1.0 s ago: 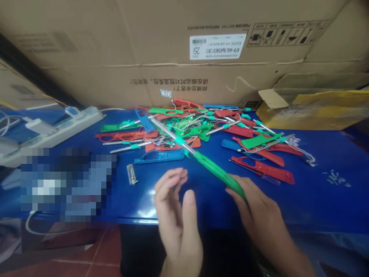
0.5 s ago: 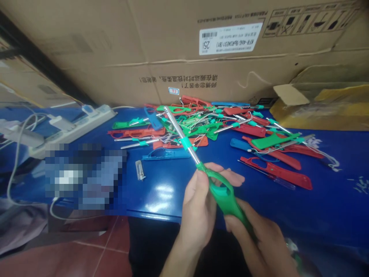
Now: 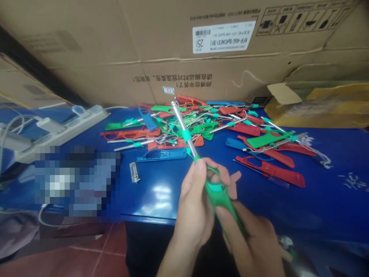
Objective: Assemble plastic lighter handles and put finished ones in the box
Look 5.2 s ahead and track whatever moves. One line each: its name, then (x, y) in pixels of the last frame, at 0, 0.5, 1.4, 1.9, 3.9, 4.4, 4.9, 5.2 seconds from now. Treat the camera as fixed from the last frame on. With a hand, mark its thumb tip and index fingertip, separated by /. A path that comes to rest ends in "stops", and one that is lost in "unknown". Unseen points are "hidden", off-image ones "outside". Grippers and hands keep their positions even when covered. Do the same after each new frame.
green utility lighter: (209, 178) (203, 174) (217, 201) (230, 206) (195, 171) (199, 171) (189, 164) (191, 167)
left hand: (200, 159)/(216, 169) (205, 146)/(209, 162) (243, 197)/(242, 212) (259, 211)/(250, 229) (188, 162)/(204, 156) (192, 161)/(208, 157) (186, 163)/(199, 157) (185, 161)/(203, 157)
right hand: (218, 208)/(220, 230) (216, 174)/(211, 210) (289, 166)/(253, 156) (231, 172)/(226, 170) unknown

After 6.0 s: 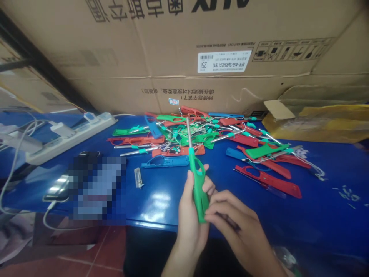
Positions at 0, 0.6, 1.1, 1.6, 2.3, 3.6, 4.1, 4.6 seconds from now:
green utility lighter: (196, 173) (190, 174) (190, 176) (183, 174) (211, 197) (210, 186) (206, 186) (206, 187)
small screwdriver with translucent purple handle: (269, 189) (269, 189) (269, 189) (269, 189) (269, 189) (336, 186) (285, 179) (274, 174)
left hand: (191, 169)/(207, 166) (184, 170)/(200, 168) (184, 169)/(200, 167) (178, 174)/(197, 173) (157, 184)/(144, 174) (219, 193)/(225, 183) stops
right hand: (209, 213)/(206, 221) (209, 213)/(203, 213) (212, 221)/(202, 216) (206, 220)/(202, 209) (256, 213)/(246, 195) (362, 177)/(350, 180) (293, 174)/(285, 169) (276, 171)/(270, 157)

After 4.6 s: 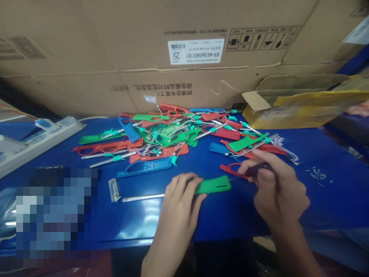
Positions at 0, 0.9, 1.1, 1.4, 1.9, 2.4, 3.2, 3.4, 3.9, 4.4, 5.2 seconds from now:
green utility lighter: (190, 189) (194, 196) stops
small screwdriver with translucent purple handle: (254, 171) (252, 178) (255, 182) (258, 183) (261, 177) (265, 184) (259, 182) (262, 180) (260, 187) (264, 183) (272, 185)
left hand: (203, 193)/(207, 182) (207, 201)/(210, 192) stops
right hand: (255, 167)/(249, 153) (251, 176)/(239, 163) (252, 179)/(253, 170) (253, 182)/(253, 170) (257, 176)/(260, 161) (256, 183)/(252, 165) (259, 180)/(249, 165) (249, 179)/(261, 160) (250, 185)/(255, 174) (247, 174)/(256, 162) (258, 181)/(263, 168)

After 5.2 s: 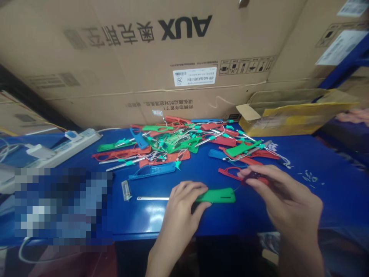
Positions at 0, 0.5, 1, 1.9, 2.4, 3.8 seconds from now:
green utility lighter: (195, 196) (194, 196) (193, 196) (193, 199) (197, 200) (191, 175)
small screwdriver with translucent purple handle: (251, 178) (248, 181) (246, 181) (259, 181) (268, 179) (224, 175)
left hand: (207, 202)/(210, 191) (208, 202)/(210, 191) (207, 202)/(210, 191) (205, 203)/(208, 196) (209, 201)/(212, 195) (151, 197)/(158, 194)
right hand: (246, 179)/(246, 166) (246, 183)/(241, 170) (251, 182)/(243, 179) (243, 176)/(249, 174) (251, 169)/(264, 174) (208, 186)/(201, 178)

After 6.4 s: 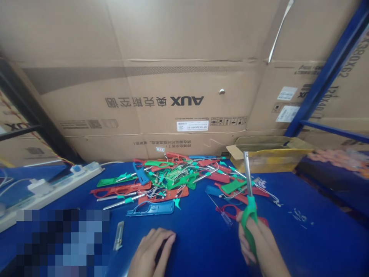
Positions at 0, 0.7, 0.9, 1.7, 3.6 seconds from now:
green utility lighter: (251, 208) (251, 210) (252, 210) hidden (277, 147)

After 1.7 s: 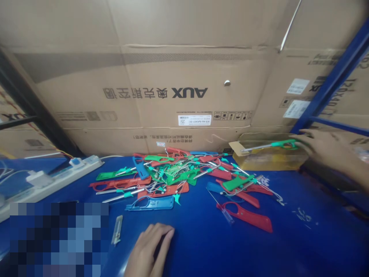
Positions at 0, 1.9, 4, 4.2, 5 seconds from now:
blue plastic handle half: (141, 169) (141, 169) (141, 169) (141, 166) (139, 150)
left hand: (171, 238)/(174, 234) (171, 237)/(175, 238) (169, 219)/(182, 233) (163, 166)/(161, 167) (145, 153)/(138, 145)

